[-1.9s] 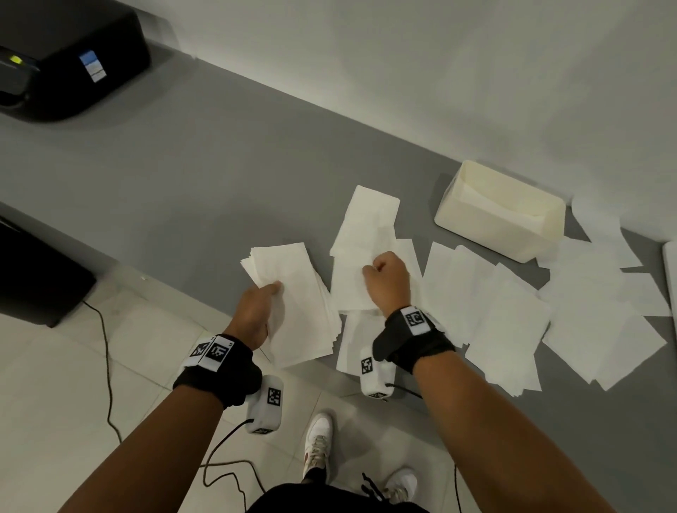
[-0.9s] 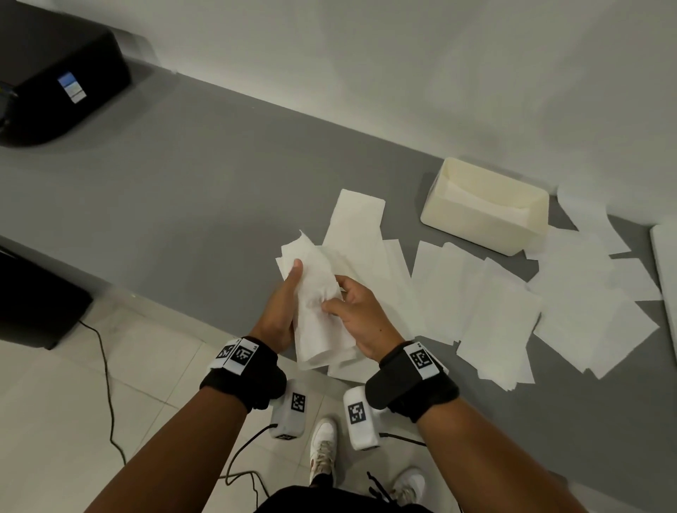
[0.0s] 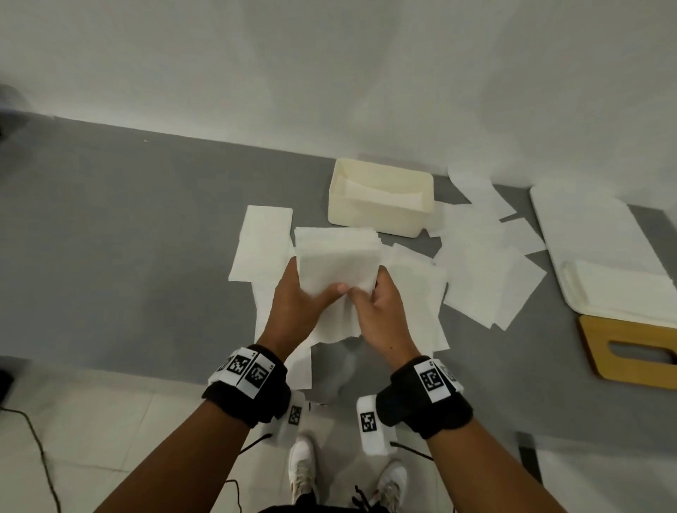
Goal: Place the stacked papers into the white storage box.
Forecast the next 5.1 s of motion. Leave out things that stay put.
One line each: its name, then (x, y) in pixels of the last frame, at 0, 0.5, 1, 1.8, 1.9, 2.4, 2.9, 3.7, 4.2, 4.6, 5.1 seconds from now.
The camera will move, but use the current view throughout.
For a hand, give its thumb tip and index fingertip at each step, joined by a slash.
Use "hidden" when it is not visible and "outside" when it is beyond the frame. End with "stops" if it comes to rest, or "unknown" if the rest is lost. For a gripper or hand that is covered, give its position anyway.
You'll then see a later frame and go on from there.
stack of white papers: (337, 273) (357, 289) (355, 295) (359, 289) (358, 289) (379, 275) (383, 274) (382, 273) (386, 270) (381, 275) (356, 258)
left hand: (346, 282)/(322, 253) (356, 278)/(349, 265) (314, 301)/(308, 292) (329, 292)/(320, 285) (328, 290)/(313, 274) (379, 271)/(372, 255) (392, 285)/(370, 259) (381, 286)/(370, 259) (381, 287)/(373, 267) (384, 289)/(374, 262) (341, 245)/(334, 228)
right hand: (353, 283)/(357, 265) (360, 290)/(367, 276) (396, 296)/(395, 291) (399, 301)/(400, 282) (404, 292)/(401, 276) (396, 278)/(407, 250) (389, 286)/(393, 261) (393, 280)/(395, 259) (396, 281)/(395, 262) (389, 289)/(391, 264) (397, 282)/(393, 277)

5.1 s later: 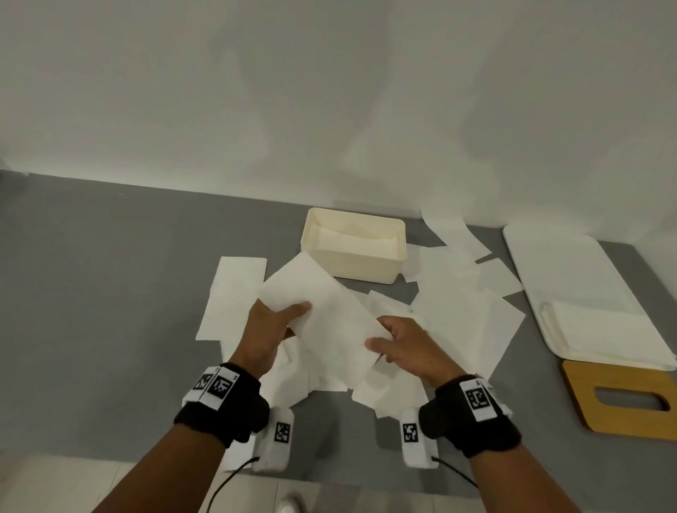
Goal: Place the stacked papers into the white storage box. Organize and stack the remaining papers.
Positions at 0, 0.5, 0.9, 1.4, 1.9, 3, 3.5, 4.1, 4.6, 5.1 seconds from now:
stack of white papers: (324, 315) (359, 250) (361, 230) (360, 244) stops
stack of white papers: (235, 312) (235, 312) (235, 312) (235, 312) (235, 312) (146, 381) (160, 397) (172, 397) (171, 398) (213, 407)
left hand: (308, 303)/(301, 285) (322, 239)/(317, 235) (326, 218)/(318, 203) (324, 224)/(324, 214) (288, 254)/(286, 248) (252, 366)/(267, 367) (255, 406)/(260, 399) (259, 402)/(264, 399) (240, 396)/(250, 393) (250, 388)/(264, 385)
right hand: (368, 339)/(363, 334) (404, 242)/(402, 240) (399, 223)/(405, 214) (393, 228)/(391, 222) (349, 271)/(348, 276) (276, 391)/(277, 393) (255, 331)/(279, 327) (269, 337)/(274, 339) (287, 326)/(283, 325) (292, 364)/(294, 364)

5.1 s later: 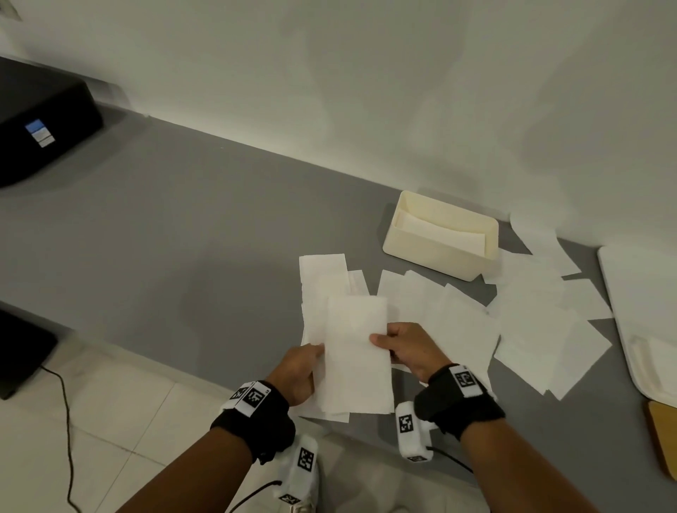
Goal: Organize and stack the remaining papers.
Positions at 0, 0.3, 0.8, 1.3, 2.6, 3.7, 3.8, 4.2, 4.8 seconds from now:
stack of white papers: (355, 353) (344, 351) (346, 346) (341, 345) (322, 342) (277, 336) (283, 338) (306, 349) (313, 338)
left hand: (327, 349)/(337, 349) (316, 332)/(337, 339) (315, 333)/(331, 340) (318, 320)/(341, 329) (291, 329)/(304, 331) (264, 331)/(270, 327) (269, 332)/(276, 330) (292, 341)/(298, 341) (297, 323)/(313, 337)
right hand: (370, 336)/(370, 336) (355, 332)/(360, 328) (375, 318)/(383, 323) (345, 333)/(348, 326) (346, 303)/(346, 294) (350, 359)/(360, 362) (355, 355)/(362, 364) (359, 340)/(360, 343) (298, 378)/(306, 381)

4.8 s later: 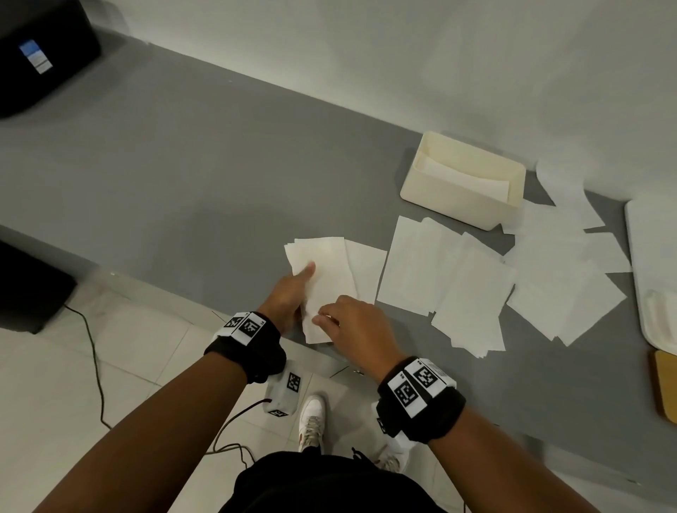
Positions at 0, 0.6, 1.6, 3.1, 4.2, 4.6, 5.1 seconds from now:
stack of white papers: (326, 283) (286, 279) (416, 282) (467, 299) (469, 297) (486, 297) (479, 295)
left hand: (314, 262)/(329, 277) (278, 266)/(283, 261) (425, 285)/(423, 270) (431, 298)/(432, 285) (433, 298)/(436, 269) (448, 281)/(451, 282) (441, 281)/(444, 283)
right hand: (315, 312)/(322, 317) (353, 296)/(359, 302) (424, 286)/(425, 269) (517, 314)/(509, 305) (519, 323)/(506, 305) (526, 316)/(508, 308) (518, 315)/(500, 305)

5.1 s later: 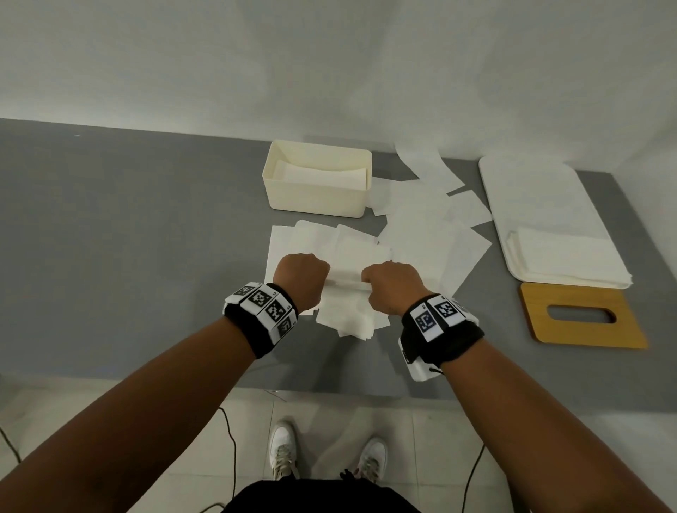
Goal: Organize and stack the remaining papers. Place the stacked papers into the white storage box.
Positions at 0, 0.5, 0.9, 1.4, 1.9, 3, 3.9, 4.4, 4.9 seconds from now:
stack of white papers: (345, 281) (348, 276) (345, 280) (342, 261) (332, 277) (328, 249) (318, 170) (321, 176) (321, 176)
stack of white papers: (332, 258) (332, 258) (332, 258) (332, 258) (332, 258) (332, 258) (332, 258) (332, 258) (338, 271)
left hand: (304, 279)/(312, 280) (310, 271)/(319, 269) (305, 277)/(311, 278) (309, 253)/(305, 252) (310, 275)/(306, 269) (297, 246)/(296, 238) (287, 161)/(274, 145) (292, 267)/(271, 247) (312, 262)/(292, 266)
right hand: (381, 290)/(368, 285) (380, 280)/(368, 276) (376, 283)/(364, 280) (376, 263)/(378, 258) (360, 273)/(359, 266) (366, 248)/(365, 239) (354, 164)/(360, 160) (358, 282)/(372, 273) (353, 299)/(363, 281)

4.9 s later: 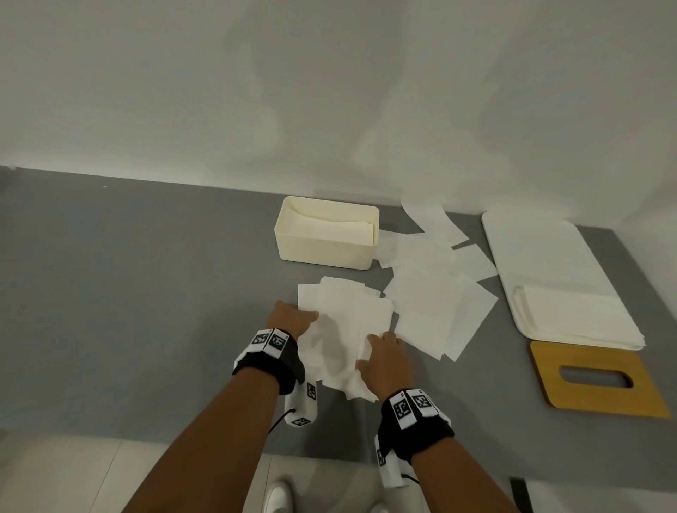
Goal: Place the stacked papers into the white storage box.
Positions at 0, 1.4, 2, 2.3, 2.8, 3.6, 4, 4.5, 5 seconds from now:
stack of white papers: (345, 330) (346, 363) (290, 373) (285, 377) (290, 371) (291, 377) (291, 377) (317, 370) (307, 379)
left hand: (319, 315)/(299, 317) (326, 345)/(334, 358) (277, 361)/(282, 359) (276, 365)/(281, 363) (275, 337)/(293, 355) (280, 361)/(288, 359) (280, 361)/(289, 360) (284, 364)/(294, 364) (279, 353)/(294, 366)
right hand: (359, 355)/(369, 335) (355, 363)/(356, 373) (349, 340)/(371, 340) (351, 344)/(357, 348) (319, 370)/(315, 353) (365, 343)/(381, 336) (364, 346)/(367, 347) (358, 355)/(359, 341) (328, 369)/(330, 350)

